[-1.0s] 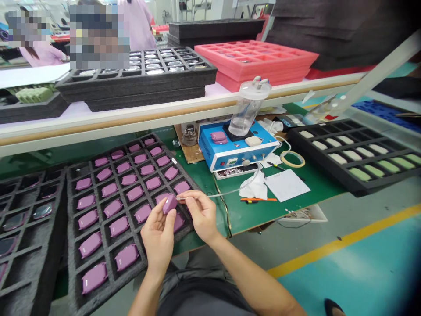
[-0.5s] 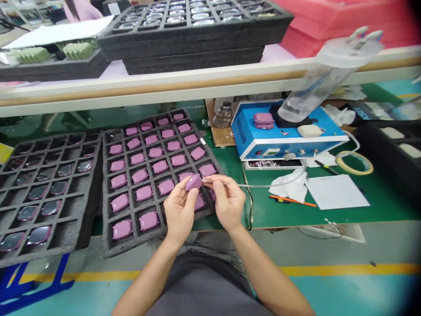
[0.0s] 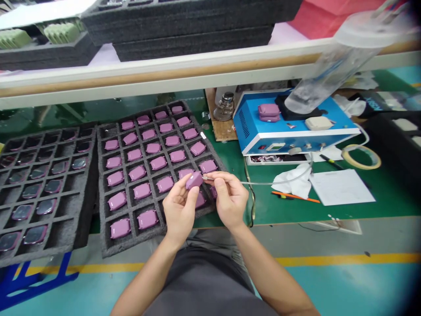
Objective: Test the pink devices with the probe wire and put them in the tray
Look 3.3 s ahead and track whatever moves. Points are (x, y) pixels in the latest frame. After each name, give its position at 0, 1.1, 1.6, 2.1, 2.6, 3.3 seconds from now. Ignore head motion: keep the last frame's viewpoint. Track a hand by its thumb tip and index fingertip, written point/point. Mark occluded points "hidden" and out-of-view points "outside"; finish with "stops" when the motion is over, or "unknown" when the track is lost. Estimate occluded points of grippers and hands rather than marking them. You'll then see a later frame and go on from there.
probe wire: (243, 183) (244, 182) (249, 178) (251, 177) stops

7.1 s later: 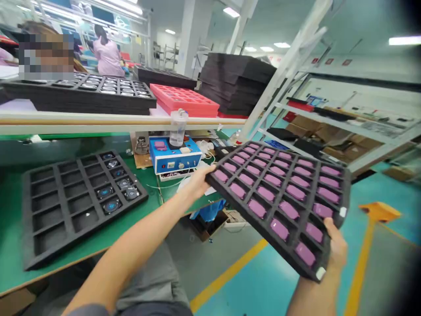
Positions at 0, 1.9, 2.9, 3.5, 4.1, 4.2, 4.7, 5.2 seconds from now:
large black foam tray of face-up pink watches: hidden outside (77, 214) stops
pink smartwatch with dark screen: hidden hidden outside outside (107, 172) hidden hidden hidden
pink smartwatch with dark screen: hidden hidden hidden outside (46, 203) (50, 206) hidden hidden
right hand: (323, 222)/(319, 215) outside outside (0, 214)/(6, 210) (107, 176)/(103, 172) (55, 184)/(50, 180) outside (17, 193)/(17, 193)

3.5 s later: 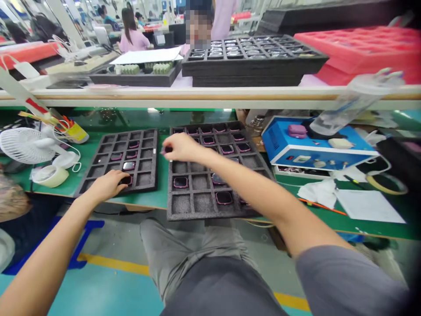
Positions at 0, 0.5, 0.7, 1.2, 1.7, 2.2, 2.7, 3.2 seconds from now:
pink smartwatch with dark screen: (167, 149) (222, 139) hidden hidden hidden hidden hidden hidden
pink smartwatch with dark screen: (125, 181) (184, 155) (186, 158) hidden hidden hidden hidden hidden
pink smartwatch with dark screen: (134, 145) (134, 145) (134, 145) (132, 150) (171, 139) (197, 166) stops
pink smartwatch with dark screen: (129, 165) (129, 165) (129, 165) (129, 170) (129, 163) (184, 168) stops
pink smartwatch with dark screen: (132, 154) (132, 154) (132, 154) (132, 154) (132, 154) (132, 154) (129, 158) (248, 154)
pink smartwatch with dark screen: (116, 157) (116, 157) (116, 157) (116, 157) (116, 157) (116, 157) (116, 161) (119, 147)
left hand: (126, 184)/(128, 178) (186, 159)/(187, 153) (183, 161)/(184, 157) (131, 174)/(136, 169) (137, 166)/(136, 160) (184, 170)/(186, 165) (119, 164)/(122, 162) (127, 147)/(126, 149)
right hand: (170, 155)/(170, 153) (221, 143)/(217, 139) (191, 142)/(186, 138) (136, 154)/(136, 149) (182, 144)/(178, 144) (196, 163)/(195, 161) (127, 159)/(128, 159) (253, 156)/(246, 154)

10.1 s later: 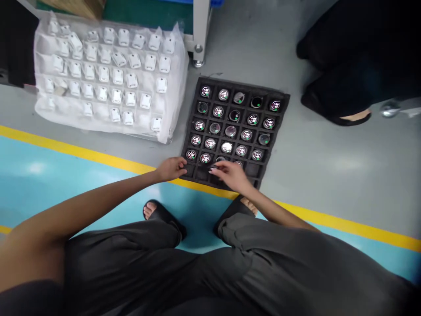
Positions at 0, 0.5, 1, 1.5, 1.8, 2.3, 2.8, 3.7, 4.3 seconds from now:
round smartwatch: (214, 169) (187, 167) stops
round smartwatch: (257, 154) (260, 152) (245, 161) (203, 170) stops
round smartwatch: (264, 139) (264, 139) (264, 139) (270, 134) (266, 136) (218, 174) stops
round smartwatch: (269, 123) (269, 123) (269, 123) (269, 123) (269, 123) (269, 123) (270, 119) (233, 177) (233, 178)
left hand: (185, 171)/(185, 165) (184, 168)/(185, 166) (182, 165)/(184, 161) (185, 165)/(189, 160) (191, 170)/(197, 169) (189, 173)/(200, 172) (183, 158)/(187, 149) (184, 149)/(182, 145) (184, 151)/(181, 146)
right hand: (214, 170)/(216, 168) (235, 157)/(234, 152) (237, 158)/(239, 159) (253, 141)/(254, 137) (259, 140)/(262, 141) (251, 141)/(251, 140) (269, 122)/(273, 121) (235, 178)/(234, 182) (261, 144)/(268, 124)

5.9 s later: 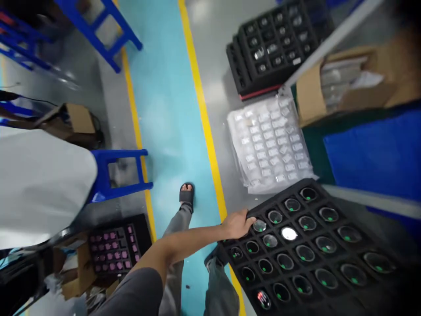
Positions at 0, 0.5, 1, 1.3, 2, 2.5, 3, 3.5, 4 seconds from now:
black foam tray of round watches: (306, 255) (106, 87) hidden outside outside outside outside outside outside
left hand: (254, 219)/(248, 218) (12, 109)/(69, 140) unknown

